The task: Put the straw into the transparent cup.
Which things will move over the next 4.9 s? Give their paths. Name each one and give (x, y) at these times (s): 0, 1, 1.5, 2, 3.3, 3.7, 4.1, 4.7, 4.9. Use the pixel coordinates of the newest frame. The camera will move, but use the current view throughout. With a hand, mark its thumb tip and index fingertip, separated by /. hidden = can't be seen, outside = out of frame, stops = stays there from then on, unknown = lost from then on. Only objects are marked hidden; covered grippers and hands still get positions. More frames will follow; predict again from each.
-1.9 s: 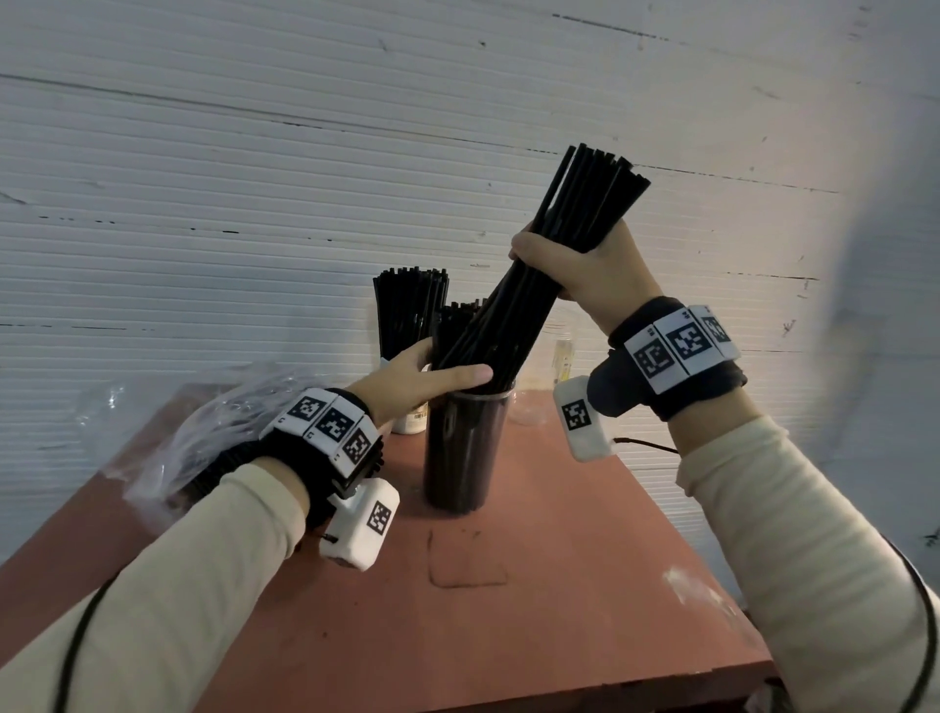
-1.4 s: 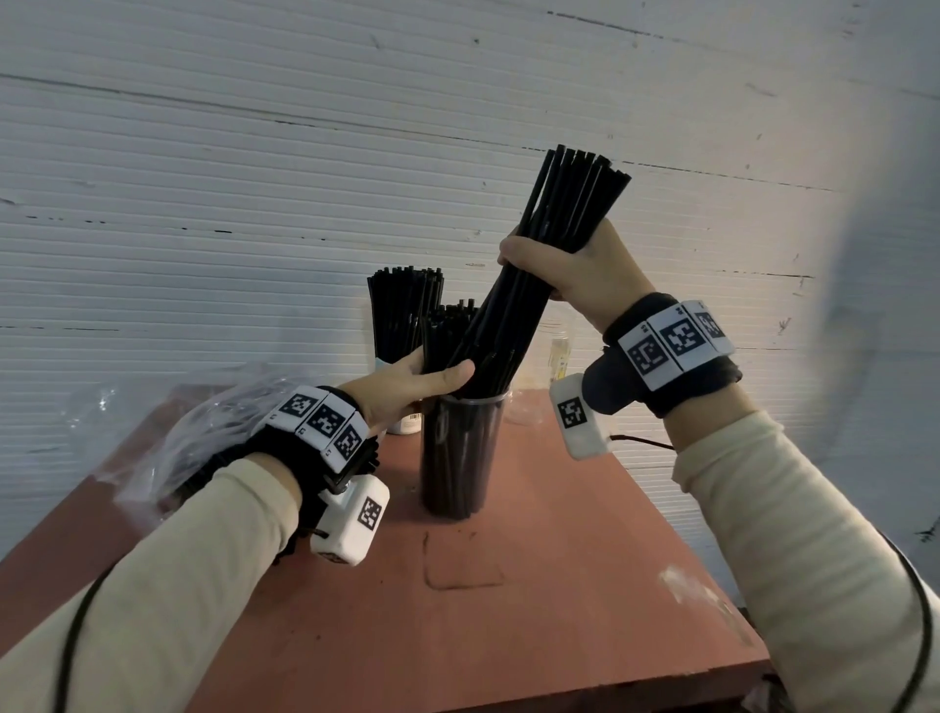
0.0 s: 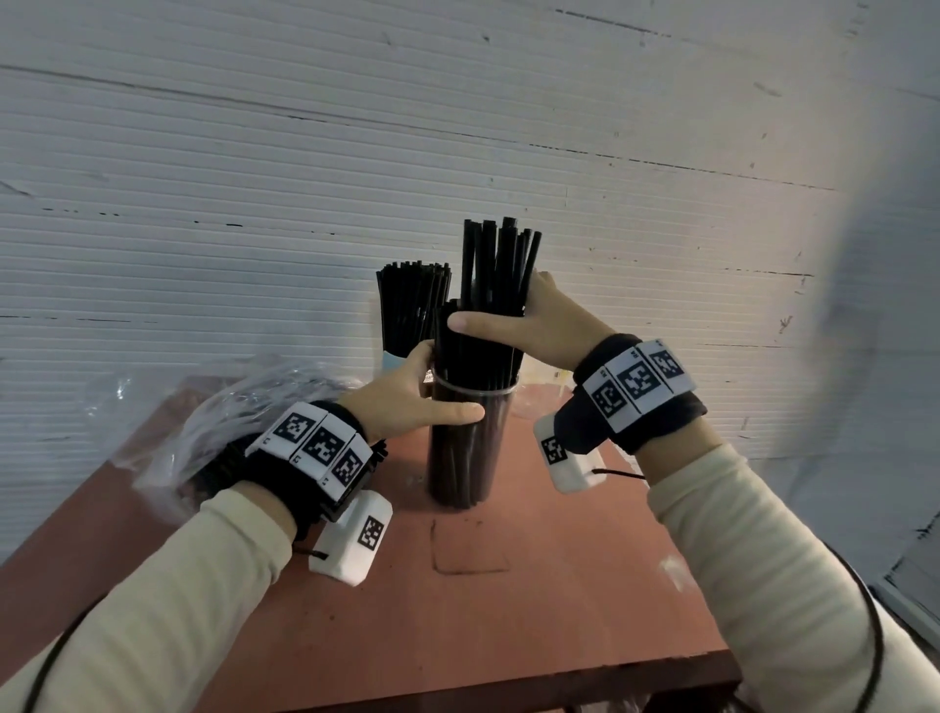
bundle of black straws: (489, 331) (479, 367) (483, 369) (483, 369) hidden hidden hidden hidden hidden
left hand: (489, 410)/(458, 342) (478, 407)/(451, 351) (493, 407)/(448, 350) (468, 407)/(440, 354) (469, 407)/(436, 356) (475, 404)/(433, 354) (487, 406)/(448, 353) stops
right hand: (437, 319)/(461, 301) (485, 333)/(481, 298) (495, 341)/(492, 294) (490, 340)/(490, 285) (469, 279)/(463, 252) (480, 299)/(504, 287) (486, 316)/(491, 328) (479, 356)/(487, 373) (503, 286)/(516, 271)

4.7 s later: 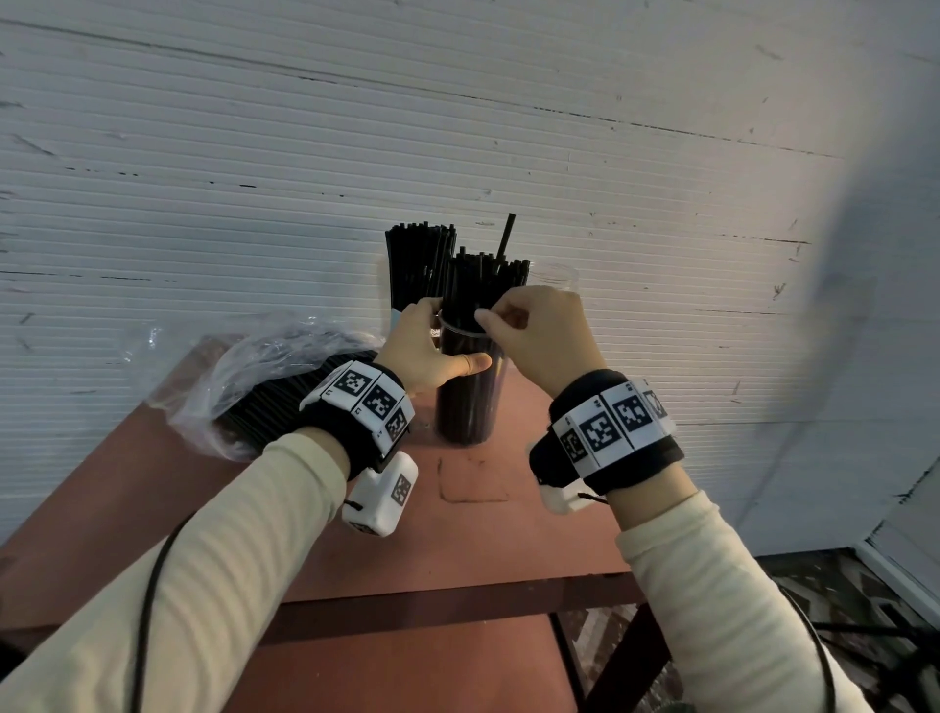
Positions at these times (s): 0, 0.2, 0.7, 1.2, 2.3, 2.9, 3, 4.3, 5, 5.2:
transparent plastic cup: (470, 388) (472, 387) (470, 386) (471, 387) (470, 388) (472, 386) (475, 382) (468, 321) stops
clear screw-neck jar: hidden hidden hidden hidden hidden (542, 287) (542, 287) (542, 287) (529, 312) (487, 332)
left hand: (488, 358)/(452, 308) (486, 357)/(451, 306) (486, 356)/(449, 306) (486, 357)/(449, 307) (491, 355)/(458, 306) (437, 283)/(374, 234) (442, 295)/(370, 242) (434, 315)/(397, 291) (418, 286)/(386, 253) (364, 294)/(363, 268)
right hand: (483, 305)/(490, 322) (506, 239)/(518, 226) (510, 259)/(512, 271) (499, 263)/(499, 269) (480, 299)/(478, 256) (462, 344)/(488, 296) (467, 338)/(495, 294) (501, 274)/(569, 242) (521, 289)/(576, 265) (479, 300)/(532, 271)

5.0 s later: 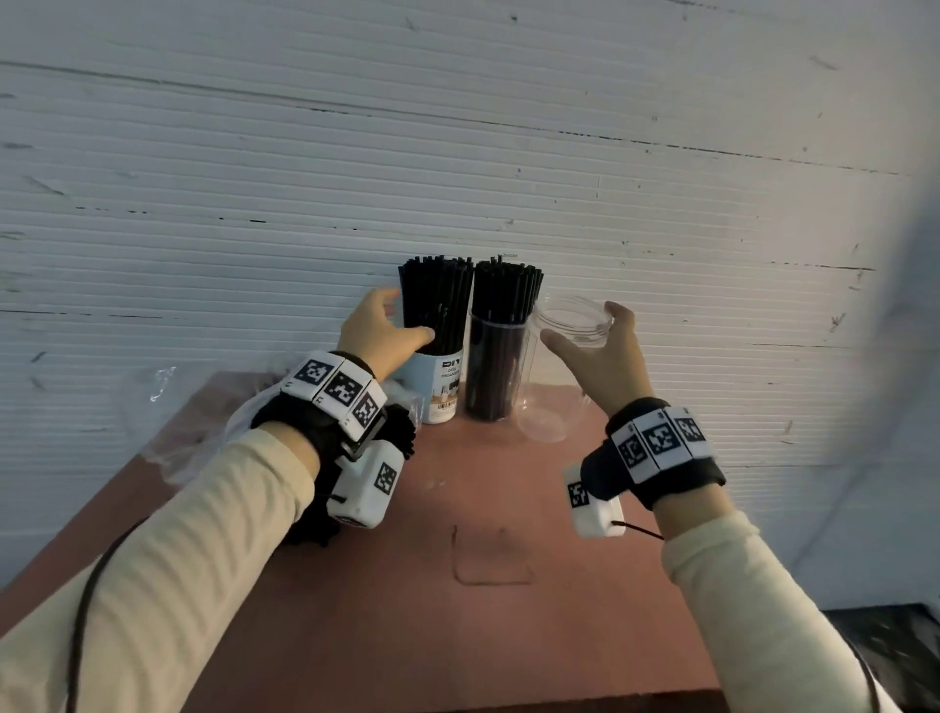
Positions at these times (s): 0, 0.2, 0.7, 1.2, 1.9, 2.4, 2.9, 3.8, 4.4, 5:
clear screw-neck jar: (558, 369) (509, 397) (459, 433) (470, 411) (470, 411) (470, 411) (470, 411) hidden hidden (468, 444)
bundle of black straws: hidden hidden hidden hidden (285, 432) (295, 422) (366, 434) (394, 472) (440, 496) (558, 240)
left hand: (432, 328)/(399, 291) (371, 341)/(371, 312) (235, 458)/(298, 425) (192, 398)/(249, 357) (211, 380)/(261, 343) (217, 397)/(254, 354) (374, 457)/(375, 427) (455, 501)/(455, 484) (502, 539)/(479, 557) (503, 412)/(433, 322)
right hand: (548, 331)/(609, 303) (500, 349)/(560, 312) (446, 372)/(518, 314) (264, 435)/(280, 429) (305, 452)/(292, 435) (326, 441)/(299, 427) (376, 462)/(343, 440) (371, 400)/(362, 369) (384, 475)/(383, 444) (534, 207)/(539, 211)

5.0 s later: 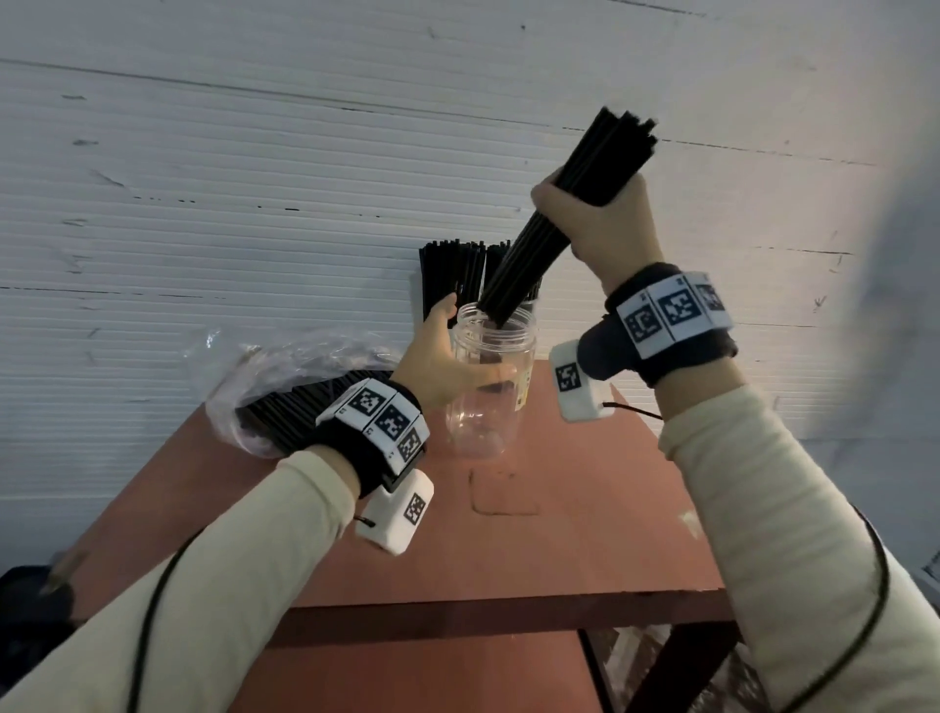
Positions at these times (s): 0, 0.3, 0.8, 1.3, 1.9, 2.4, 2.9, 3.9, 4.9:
bundle of black straws: (561, 218) (501, 319) (489, 349) stops
bundle of black straws: hidden hidden hidden hidden (329, 403) (341, 384) (375, 379) (428, 404) (560, 274)
left hand: (515, 367)/(453, 295) (506, 368)/(461, 309) (496, 382)/(449, 308) (287, 368)/(302, 336) (240, 368)/(288, 335) (251, 372)/(291, 331) (275, 370)/(295, 323) (473, 422)/(464, 411) (539, 376)/(491, 310)
right hand: (542, 193)/(546, 196) (471, 299)/(497, 304) (460, 268)/(487, 244) (324, 406)/(328, 399) (328, 422)/(300, 397) (334, 401)/(315, 388) (373, 405)/(352, 394) (404, 344)/(394, 312) (520, 251)/(535, 253)

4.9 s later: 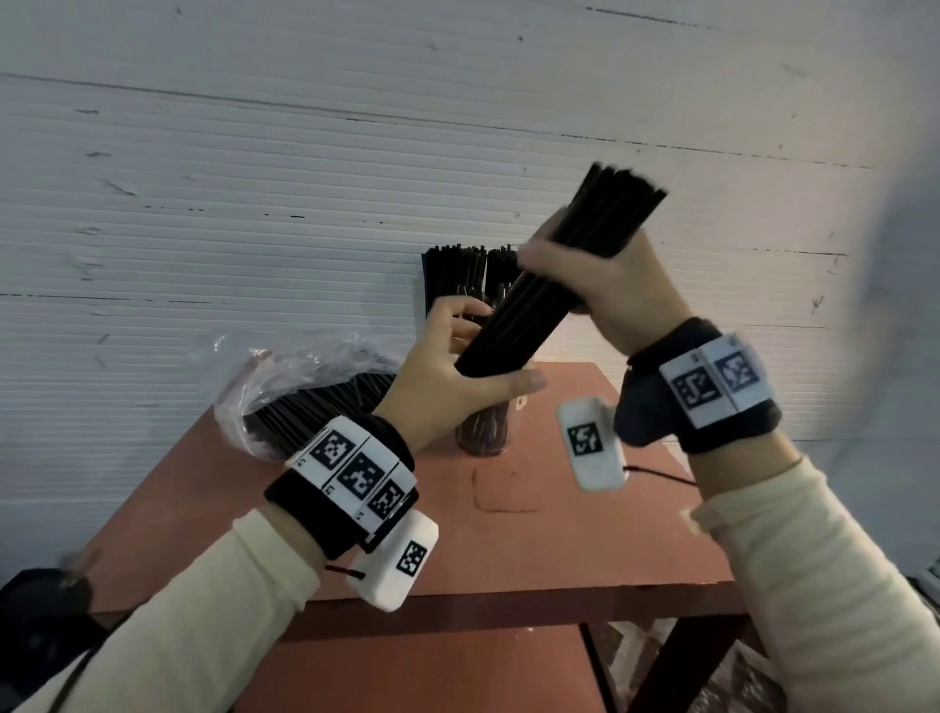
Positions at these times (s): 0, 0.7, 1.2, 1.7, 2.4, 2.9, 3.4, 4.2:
bundle of black straws: (558, 276) (529, 272) (498, 345) hidden hidden hidden hidden hidden
bundle of black straws: hidden hidden hidden hidden hidden (305, 424) (323, 406) (403, 399)
left hand: (539, 375)/(492, 312) (509, 372)/(466, 316) (507, 371)/(465, 316) (511, 373)/(468, 314) (280, 375)/(287, 344) (242, 389)/(278, 358) (250, 387)/(279, 353) (403, 453)/(409, 381)
right hand: (520, 254)/(534, 256) (514, 231)/(531, 233) (477, 280)/(501, 225) (469, 289)/(466, 259) (319, 416)/(323, 415) (308, 452)/(281, 417) (314, 431)/(295, 414) (411, 427)/(369, 417)

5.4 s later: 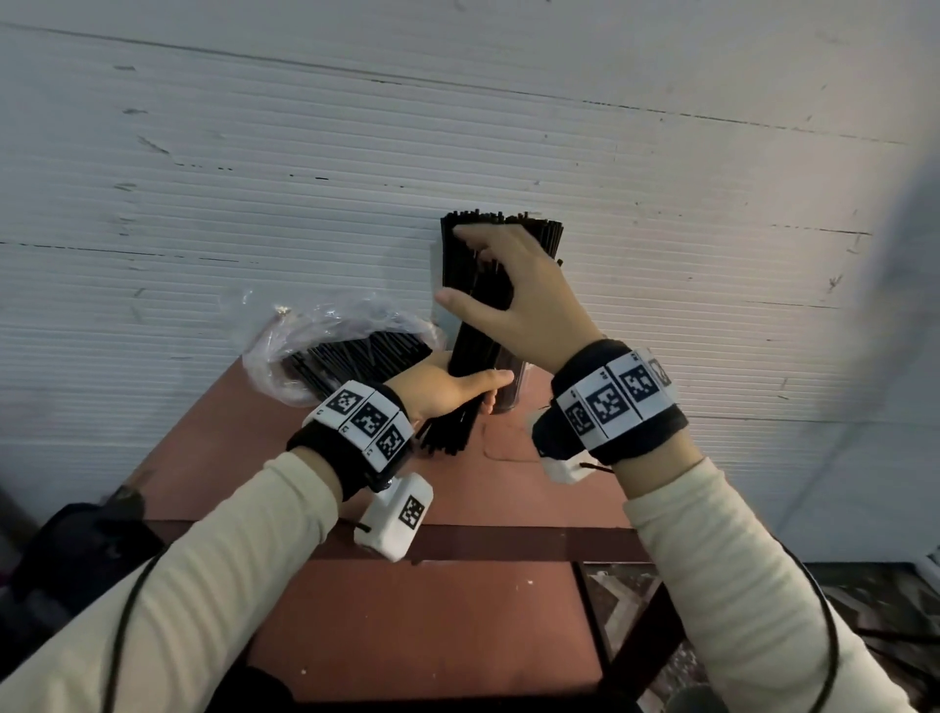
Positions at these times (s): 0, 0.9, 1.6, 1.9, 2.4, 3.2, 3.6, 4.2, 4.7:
clear screw-neck jar: (507, 375) (507, 375) (504, 348) (504, 348) (502, 349) (508, 330) stops
bundle of black straws: (473, 356) (591, 199) (532, 255) (517, 297) hidden hidden hidden hidden hidden
bundle of black straws: hidden hidden hidden hidden hidden hidden hidden (366, 353) (382, 341)
left hand: (513, 369)/(494, 402) (538, 319)/(478, 235) (519, 332)/(492, 267) (521, 330)/(493, 267) (520, 328)/(494, 269) (308, 318)/(329, 297) (289, 343)/(330, 311) (283, 336)/(322, 298) (285, 340)/(322, 299)
right hand: (444, 289)/(457, 239) (574, 162)/(576, 168) (503, 238)/(511, 234) (501, 219)/(536, 158) (493, 238)/(485, 211) (359, 358)/(376, 364) (352, 361)/(371, 341) (364, 374)/(352, 364) (388, 365)/(366, 352)

